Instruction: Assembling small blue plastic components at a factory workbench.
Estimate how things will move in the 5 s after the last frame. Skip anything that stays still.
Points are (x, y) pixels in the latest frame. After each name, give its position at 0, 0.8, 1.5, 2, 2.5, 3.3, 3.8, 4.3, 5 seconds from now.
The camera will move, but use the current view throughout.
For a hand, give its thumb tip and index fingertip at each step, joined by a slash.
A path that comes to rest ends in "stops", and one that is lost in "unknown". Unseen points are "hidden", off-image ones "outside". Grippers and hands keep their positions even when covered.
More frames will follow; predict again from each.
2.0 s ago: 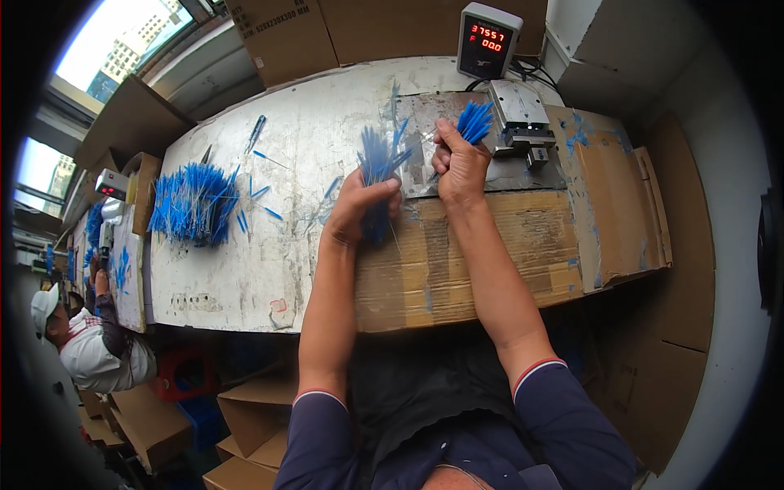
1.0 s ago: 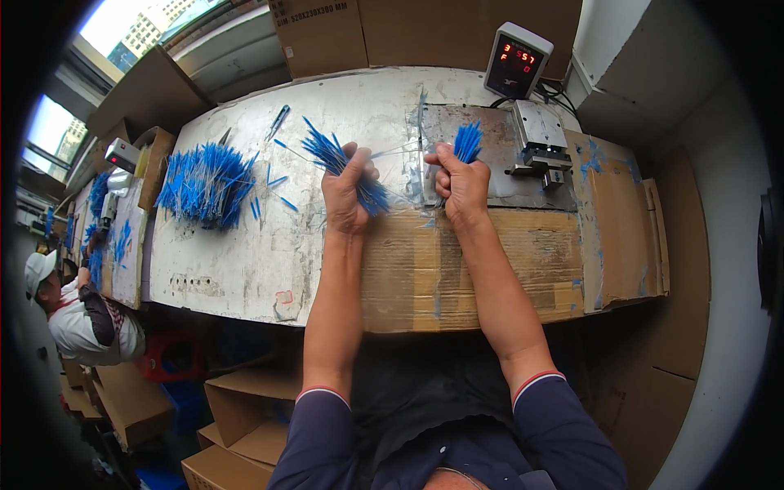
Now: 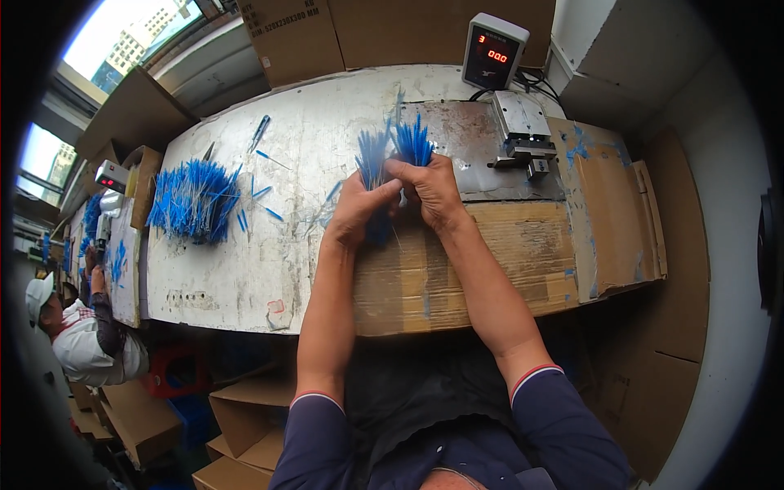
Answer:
bundle of blue-tipped plastic pins: (375, 181) (386, 184) (380, 190) (377, 189) (371, 188) (378, 182) (380, 183) (337, 179) (344, 179)
bundle of blue-tipped plastic pins: (414, 152) (456, 138) (421, 147) (445, 141) (498, 139) (420, 148) (420, 149) (478, 137) (438, 159)
left hand: (400, 183)/(395, 175) (412, 190)/(405, 181) (408, 191)/(404, 177) (399, 185)/(400, 174) (397, 180)/(392, 172) (401, 179)/(397, 174) (399, 175)/(400, 174) (346, 159)/(344, 155) (357, 158)/(356, 150)
right hand: (391, 163)/(392, 160) (428, 133)/(432, 141) (396, 158)/(397, 154) (421, 140)/(421, 139) (478, 122)/(473, 128) (396, 160)/(398, 160) (396, 160)/(396, 162) (449, 129)/(450, 134) (410, 152)/(410, 156)

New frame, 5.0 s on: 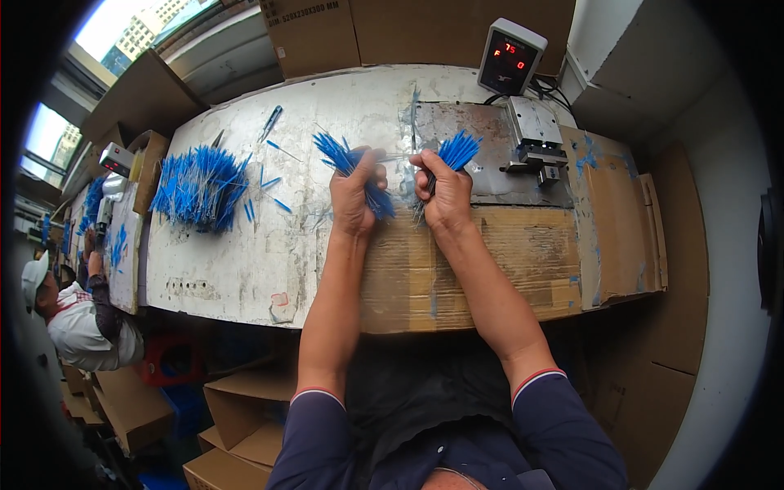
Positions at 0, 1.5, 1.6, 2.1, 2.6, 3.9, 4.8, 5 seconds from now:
bundle of blue-tipped plastic pins: (356, 174) (354, 173) (358, 175) (387, 185) (376, 180) (380, 179) (388, 185) (392, 186)
bundle of blue-tipped plastic pins: (452, 159) (427, 152) (413, 155) (429, 149) (474, 144) (407, 161) (428, 147) (438, 146)
left hand: (371, 154)/(369, 146) (335, 147)/(362, 143) (339, 148)/(368, 144) (387, 161)/(410, 169) (397, 166)/(401, 165) (370, 151)/(396, 151) (403, 173)/(409, 167) (414, 184)/(414, 179)
right hand: (425, 151)/(424, 155) (398, 162)/(403, 158) (391, 169)/(395, 166) (402, 160)/(403, 165) (450, 137)/(447, 138) (388, 174)/(386, 165) (403, 158)/(404, 159) (411, 155)/(411, 158)

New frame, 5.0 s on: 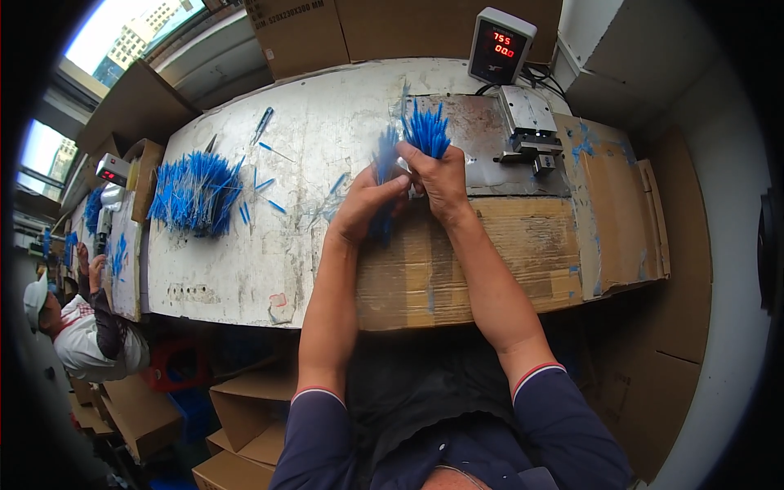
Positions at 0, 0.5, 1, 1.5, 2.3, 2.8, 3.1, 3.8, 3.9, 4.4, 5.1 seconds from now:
bundle of blue-tipped plastic pins: (383, 183) (391, 181) (398, 171) (398, 170) (403, 172) (409, 169) (395, 170) (406, 170) stops
bundle of blue-tipped plastic pins: (428, 140) (439, 136) (456, 133) (508, 132) (450, 130) (487, 127) (521, 134) (441, 133) (442, 133) (488, 128) (496, 131)
left hand: (406, 179)/(405, 174) (413, 182)/(415, 163) (412, 181)/(416, 165) (411, 178)/(419, 164) (415, 182)/(421, 164) (422, 188)/(427, 169) (411, 179)/(417, 163) (417, 190)/(419, 169) (420, 187)/(420, 173) (416, 185)/(411, 164) (411, 182)/(411, 164)
right hand: (401, 150)/(401, 152) (414, 143)/(415, 146) (427, 132)/(429, 138) (492, 116)/(487, 118) (416, 138)/(419, 132) (443, 123)/(449, 121) (499, 112)/(495, 113) (414, 138)/(416, 136) (415, 140)/(416, 137) (452, 120)/(451, 123) (454, 117)/(453, 118)

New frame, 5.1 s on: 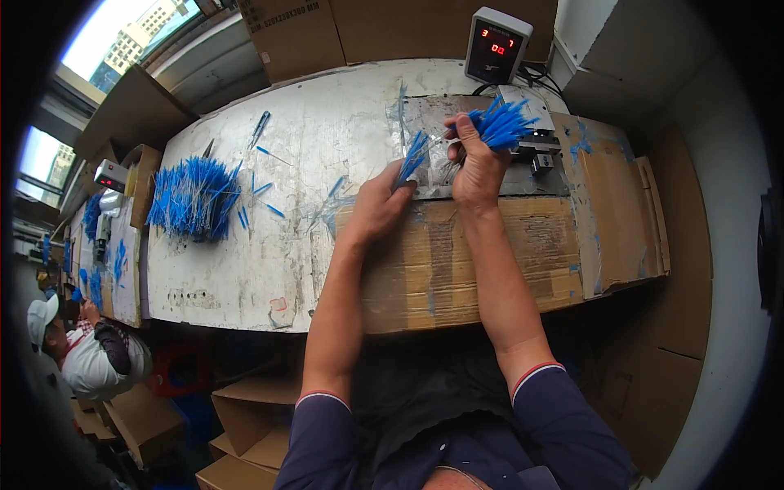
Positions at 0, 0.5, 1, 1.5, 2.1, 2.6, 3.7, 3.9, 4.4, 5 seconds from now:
bundle of blue-tipped plastic pins: (408, 167) (388, 170) (392, 168) (391, 167) (384, 169) (389, 168) (390, 169) (393, 168) (386, 168) (394, 167)
bundle of blue-tipped plastic pins: (496, 131) (442, 134) (445, 135) (439, 135) (458, 133) (444, 138) (431, 139) (447, 137) (437, 138) (482, 133)
left hand: (411, 184)/(411, 166) (403, 174)/(403, 153) (410, 176)/(407, 156) (405, 169)/(409, 154) (394, 162)/(402, 152) (401, 167)/(406, 156) (410, 175)/(405, 157) (401, 166)/(402, 157) (400, 167)/(397, 159) (405, 172)/(403, 165)
right hand: (453, 118)/(452, 119) (411, 139)/(413, 144) (412, 144)/(415, 148) (407, 145)/(410, 147) (423, 137)/(424, 141) (410, 144)/(413, 142) (403, 152)/(405, 156) (414, 144)/(416, 151) (404, 148)/(407, 150) (447, 126)/(446, 130)

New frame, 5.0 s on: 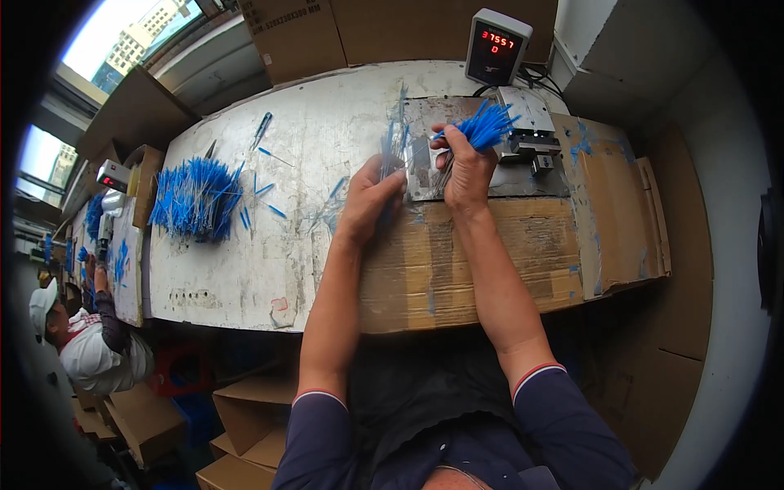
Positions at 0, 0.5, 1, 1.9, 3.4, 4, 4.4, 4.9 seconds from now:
bundle of blue-tipped plastic pins: (392, 169) (395, 170) (378, 175) (391, 168) (388, 168) (349, 149) (351, 145) (330, 149)
bundle of blue-tipped plastic pins: (479, 134) (452, 135) (457, 135) (442, 139) (469, 134) (508, 139) (492, 141) (485, 142)
left hand: (403, 173)/(401, 166) (408, 176)/(407, 169) (390, 166)/(395, 161) (403, 172)/(399, 150) (391, 164)/(397, 166) (360, 154)/(367, 157) (385, 163)/(383, 152) (365, 158)/(373, 149)
right hand: (444, 128)/(444, 131) (418, 141)/(422, 140) (432, 134)/(432, 136) (408, 147)/(411, 149) (434, 134)/(438, 138) (484, 121)/(485, 128) (466, 126)/(468, 132) (455, 130)/(457, 136)

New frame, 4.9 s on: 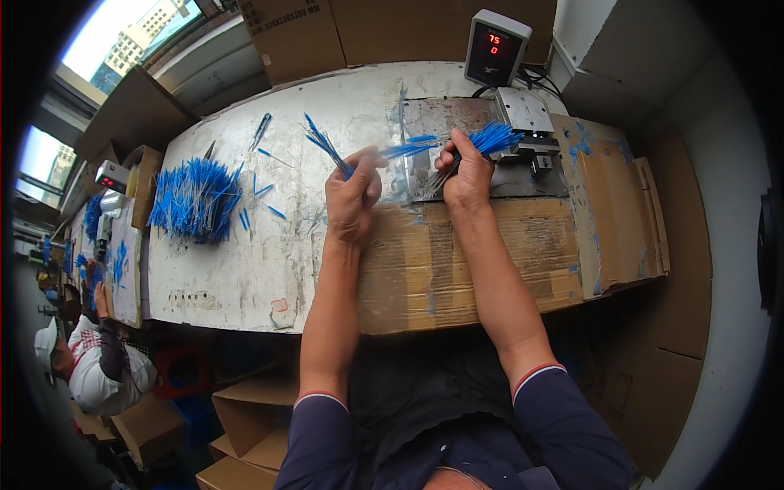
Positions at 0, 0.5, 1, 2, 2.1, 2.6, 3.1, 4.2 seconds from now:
bundle of blue-tipped plastic pins: (331, 149) (302, 152) (350, 151) (396, 157) (396, 157) (394, 150) (387, 143) (460, 114)
bundle of blue-tipped plastic pins: (485, 143) (457, 133) (420, 146) (458, 136) (459, 135) (456, 133) (400, 188) (451, 184)
left hand: (365, 158)/(374, 149) (331, 153)/(342, 151) (384, 159)/(384, 159) (407, 174)/(417, 175) (409, 178)/(417, 179) (408, 177)/(414, 178) (393, 181)/(401, 184) (470, 136)/(465, 137)
right hand: (455, 131)/(458, 137) (430, 138)/(434, 141) (394, 165)/(396, 167) (428, 139)/(429, 146) (427, 138)/(429, 145) (425, 138)/(430, 142) (401, 180)/(395, 162) (423, 211)/(423, 198)

